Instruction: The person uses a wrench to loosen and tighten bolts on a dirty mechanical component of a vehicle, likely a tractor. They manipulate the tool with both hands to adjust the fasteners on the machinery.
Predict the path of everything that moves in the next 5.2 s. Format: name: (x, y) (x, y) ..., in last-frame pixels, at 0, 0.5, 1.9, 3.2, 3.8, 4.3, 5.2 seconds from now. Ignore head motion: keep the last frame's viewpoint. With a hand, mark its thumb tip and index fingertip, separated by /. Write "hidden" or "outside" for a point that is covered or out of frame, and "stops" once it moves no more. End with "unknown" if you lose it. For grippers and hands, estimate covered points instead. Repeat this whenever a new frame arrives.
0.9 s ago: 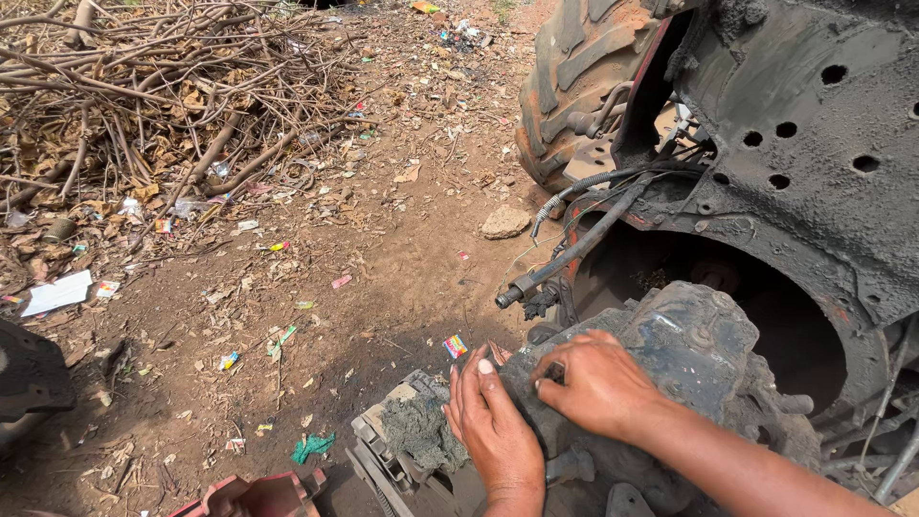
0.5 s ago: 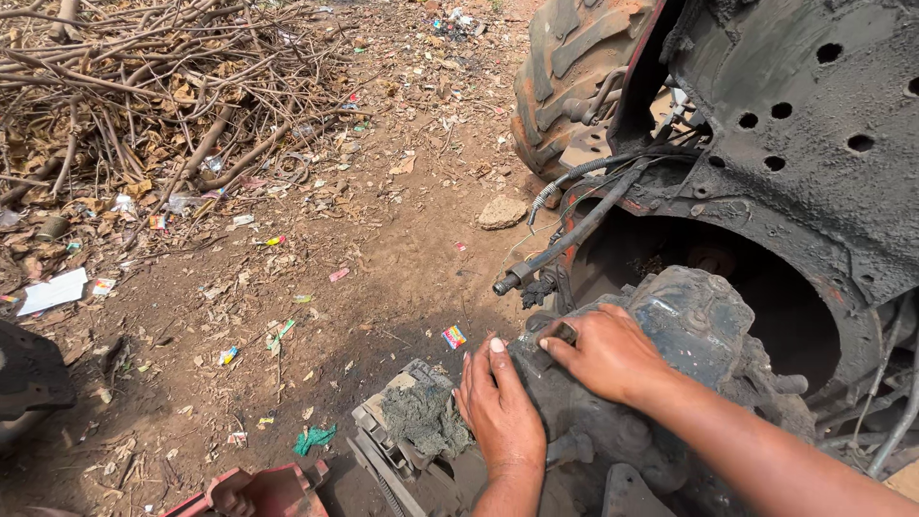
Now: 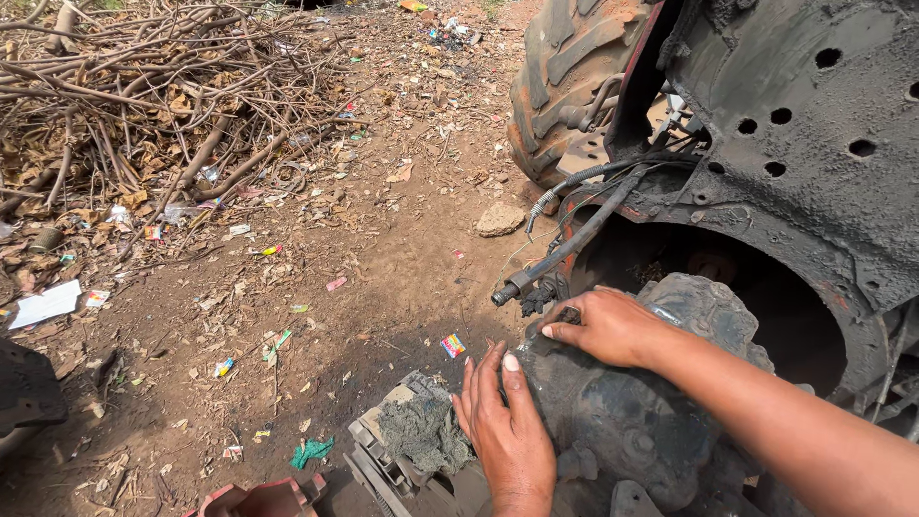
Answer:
small dark metal wrench: (551, 319) (545, 328) (564, 331) (531, 303) (527, 327) (567, 308) (574, 283)
left hand: (511, 365)/(501, 349) (512, 364)/(500, 343) (507, 336)/(490, 327) (533, 334)/(515, 316) (534, 330)/(510, 347) (578, 328)/(560, 326) (583, 299)/(569, 304)
right hand: (551, 341)/(547, 331) (546, 339)/(549, 340) (555, 347)/(559, 326) (518, 312)/(529, 303) (605, 312)/(620, 273) (602, 294)/(633, 250) (604, 292)/(650, 238)

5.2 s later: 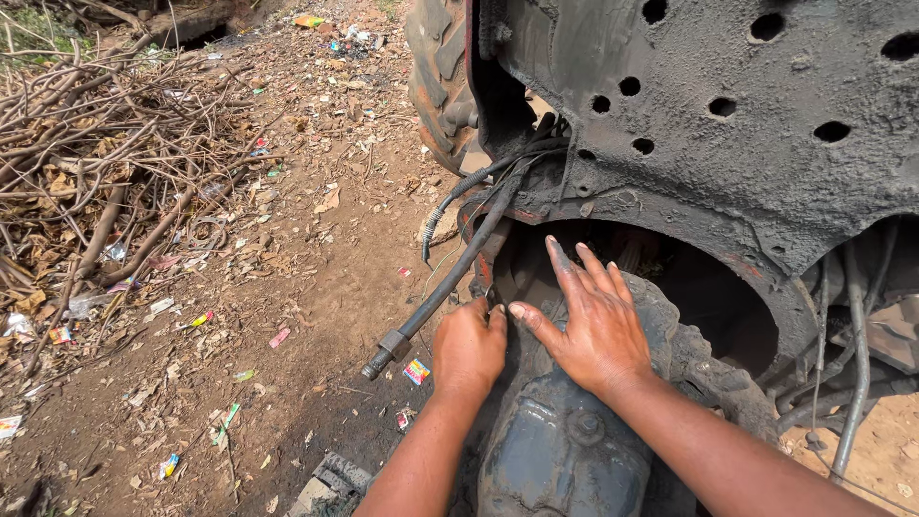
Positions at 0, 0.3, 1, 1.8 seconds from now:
small dark metal wrench: (492, 300) (508, 291) (503, 275) (525, 270)
left hand: (504, 317)/(494, 323) (513, 306)/(506, 313) (517, 295)/(505, 301) (534, 288)/(518, 295)
right hand: (513, 313)/(554, 239) (514, 313)/(555, 237) (524, 304)/(580, 229) (528, 301)/(588, 225)

